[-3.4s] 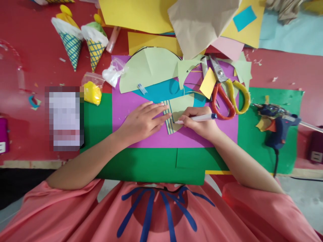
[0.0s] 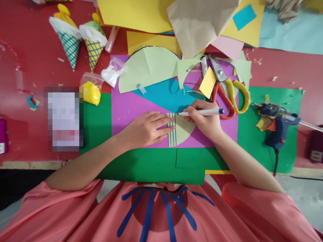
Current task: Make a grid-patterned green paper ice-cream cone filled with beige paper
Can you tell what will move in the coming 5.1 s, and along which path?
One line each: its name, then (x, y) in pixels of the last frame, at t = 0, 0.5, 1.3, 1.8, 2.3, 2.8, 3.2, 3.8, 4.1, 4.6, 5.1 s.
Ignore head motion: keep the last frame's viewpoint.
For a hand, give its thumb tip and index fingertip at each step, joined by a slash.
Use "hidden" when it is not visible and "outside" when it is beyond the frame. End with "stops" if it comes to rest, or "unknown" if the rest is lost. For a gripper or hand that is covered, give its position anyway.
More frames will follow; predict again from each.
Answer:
small striped light-green paper piece: (180, 127) (178, 122) (179, 122) (178, 122) (178, 122) (177, 117) (177, 117) (176, 115) (176, 115) (176, 115) (175, 112)
left hand: (165, 134)/(173, 128) (163, 130)/(171, 123) (163, 130)/(171, 124) (162, 130)/(171, 124) (162, 130)/(172, 124) (162, 126)/(171, 120) (162, 126)/(172, 120) (161, 124)/(170, 118) (160, 124)/(170, 118) (161, 123)/(170, 118) (160, 122)/(169, 115)
right hand: (188, 108)/(190, 118) (184, 107)/(184, 114) (183, 110)/(186, 117) (183, 111)/(186, 118) (185, 111)/(191, 120) (182, 109)/(184, 117) (181, 111)/(185, 119) (183, 110)/(185, 118) (180, 111)/(183, 118) (183, 114)/(188, 122) (182, 112)/(185, 120)

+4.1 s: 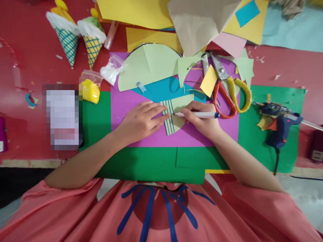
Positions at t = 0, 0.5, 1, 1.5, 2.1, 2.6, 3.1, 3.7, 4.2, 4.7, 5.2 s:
white marker with blue end: (197, 115) (199, 115) (197, 115) (200, 116) (198, 118) (197, 120) (207, 113) (200, 112) stops
small striped light-green paper piece: (176, 114) (176, 114) (175, 111) (175, 111) (175, 111) (175, 111) (175, 115) (177, 124) stops
left hand: (160, 122)/(170, 117) (161, 122)/(170, 117) (160, 121)/(169, 114) (160, 121)/(170, 115) (160, 121)/(168, 114) (160, 121)/(169, 114) (161, 123)/(168, 119) (165, 130)/(173, 121) stops
right hand: (181, 110)/(184, 117) (184, 113)/(189, 121) (182, 111)/(185, 119) (184, 114)/(191, 123) (183, 116)/(191, 124) (182, 119)/(190, 128) (190, 110)/(191, 117) (185, 106)/(184, 112) (183, 106)/(183, 112) (183, 108)/(184, 116) (183, 106)/(184, 112)

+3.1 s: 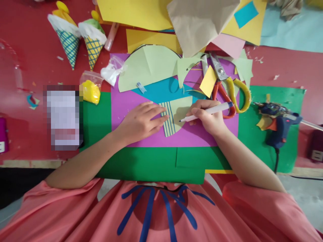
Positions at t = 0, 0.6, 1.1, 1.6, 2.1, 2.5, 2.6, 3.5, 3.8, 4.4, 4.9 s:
white marker with blue end: (206, 113) (199, 112) (197, 112) (197, 113) (197, 112) (197, 113) (197, 114) (198, 116) (196, 116) (195, 119) (204, 117)
small striped light-green paper piece: (175, 115) (176, 124) (176, 124) (176, 124) (177, 124) (177, 124) (177, 124) (176, 120) (176, 120) (176, 120) (175, 115)
left hand: (161, 123)/(168, 119) (165, 130)/(173, 122) (165, 130)/(173, 121) (164, 130)/(173, 122) (164, 130)/(172, 123) (164, 129)/(173, 123) (163, 130)/(173, 123) (164, 127)/(172, 119) (164, 127)/(172, 118) (163, 127)/(172, 119) (163, 123)/(172, 114)
right hand: (190, 110)/(191, 117) (184, 106)/(184, 113) (182, 106)/(183, 113) (183, 108)/(184, 116) (182, 106)/(183, 113) (182, 110)/(185, 117) (182, 111)/(186, 119) (177, 111)/(186, 120) (177, 111)/(187, 120) (176, 119)/(188, 126) (181, 112)/(189, 122)

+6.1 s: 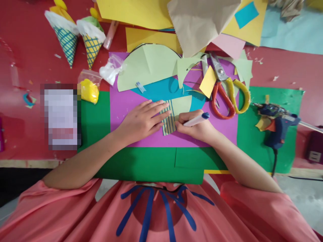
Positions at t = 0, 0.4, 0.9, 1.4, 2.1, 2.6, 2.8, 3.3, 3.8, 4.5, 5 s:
white marker with blue end: (193, 122) (213, 107) (202, 111) (200, 111) (200, 112) (197, 114) (206, 111) (200, 113) (198, 114) stops
small striped light-green paper piece: (174, 114) (175, 123) (177, 129) (177, 130) (177, 130) (177, 130) (176, 127) (174, 121) (174, 121) (173, 115) (173, 116)
left hand: (162, 123)/(171, 113) (163, 131)/(172, 122) (167, 139)/(176, 130) (167, 139)/(177, 130) (167, 139)/(176, 131) (168, 139)/(176, 130) (167, 136)/(176, 127) (166, 130)/(174, 122) (167, 131)/(174, 121) (163, 127)/(173, 116) (164, 127)/(173, 116)
right hand: (177, 123)/(189, 128) (192, 101)/(197, 111) (182, 107)/(190, 117) (182, 107)/(190, 116) (182, 110)/(192, 117) (182, 116)/(193, 122) (186, 107)/(194, 117) (180, 107)/(188, 116) (180, 114)/(191, 120) (180, 112)/(190, 120) (180, 115)/(191, 122)

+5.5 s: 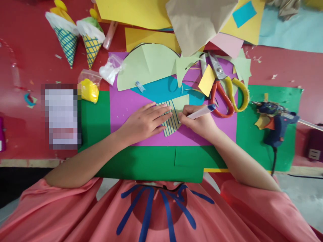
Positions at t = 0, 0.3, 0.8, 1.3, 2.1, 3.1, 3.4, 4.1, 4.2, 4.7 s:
white marker with blue end: (198, 114) (195, 117) (212, 105) (201, 111) (199, 111) (203, 110) (201, 111) (199, 113) (199, 114) (198, 116)
small striped light-green paper piece: (172, 115) (172, 115) (173, 122) (172, 126) (172, 126) (172, 124) (171, 119) stops
left hand: (163, 126)/(173, 115) (164, 126)/(172, 115) (164, 131)/(173, 122) (163, 135)/(174, 129) (163, 136)/(174, 130) (163, 134)/(174, 127) (162, 128)/(174, 121) stops
right hand: (180, 115)/(190, 121) (180, 120)/(190, 124) (196, 96)/(190, 111) (183, 105)/(189, 112) (183, 108)/(189, 114) (186, 110)/(193, 117) (183, 109)/(191, 116) (184, 113)/(195, 118) (184, 114)/(195, 118) (184, 119)/(196, 122)

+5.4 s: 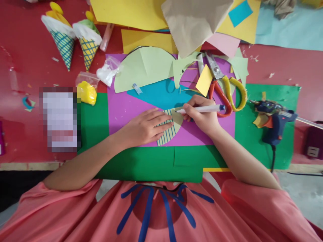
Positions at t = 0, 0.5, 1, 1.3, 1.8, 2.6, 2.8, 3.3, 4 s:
white marker with blue end: (201, 110) (196, 109) (195, 109) (196, 111) (196, 112) (195, 116) (194, 117) (203, 109) (196, 109)
right hand: (181, 104)/(189, 113) (179, 105)/(184, 112) (179, 106)/(186, 113) (180, 108)/(190, 115) (181, 113)/(191, 118) (180, 121)/(193, 124) (180, 122)/(193, 123) (184, 103)/(185, 110) (177, 105)/(184, 113)

